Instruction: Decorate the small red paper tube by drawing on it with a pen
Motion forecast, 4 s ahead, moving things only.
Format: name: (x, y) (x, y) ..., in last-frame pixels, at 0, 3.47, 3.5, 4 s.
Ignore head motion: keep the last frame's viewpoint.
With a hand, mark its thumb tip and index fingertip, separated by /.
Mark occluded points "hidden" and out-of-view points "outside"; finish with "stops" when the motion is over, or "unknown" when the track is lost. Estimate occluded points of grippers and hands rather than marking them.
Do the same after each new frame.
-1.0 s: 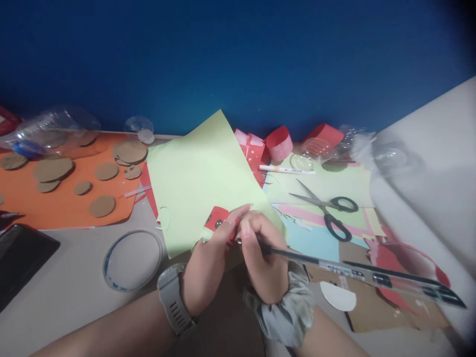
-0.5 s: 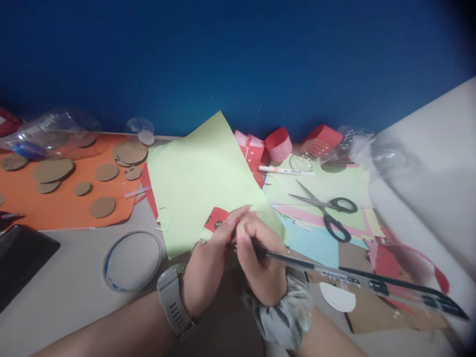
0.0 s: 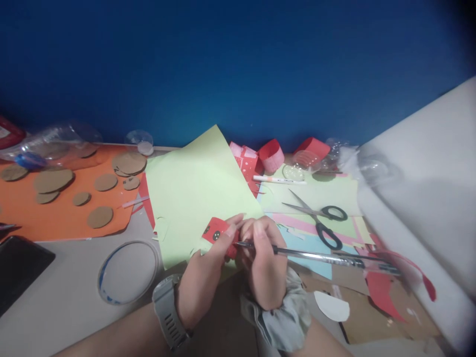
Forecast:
small red paper tube with drawn eyes: (220, 237) (205, 229) stops
black pen: (316, 257) (240, 301) stops
left hand: (231, 225)/(241, 217) (173, 223)/(203, 198) stops
right hand: (255, 222)/(249, 246) (214, 259)/(207, 260) (214, 261)/(206, 262) (207, 268)/(202, 263)

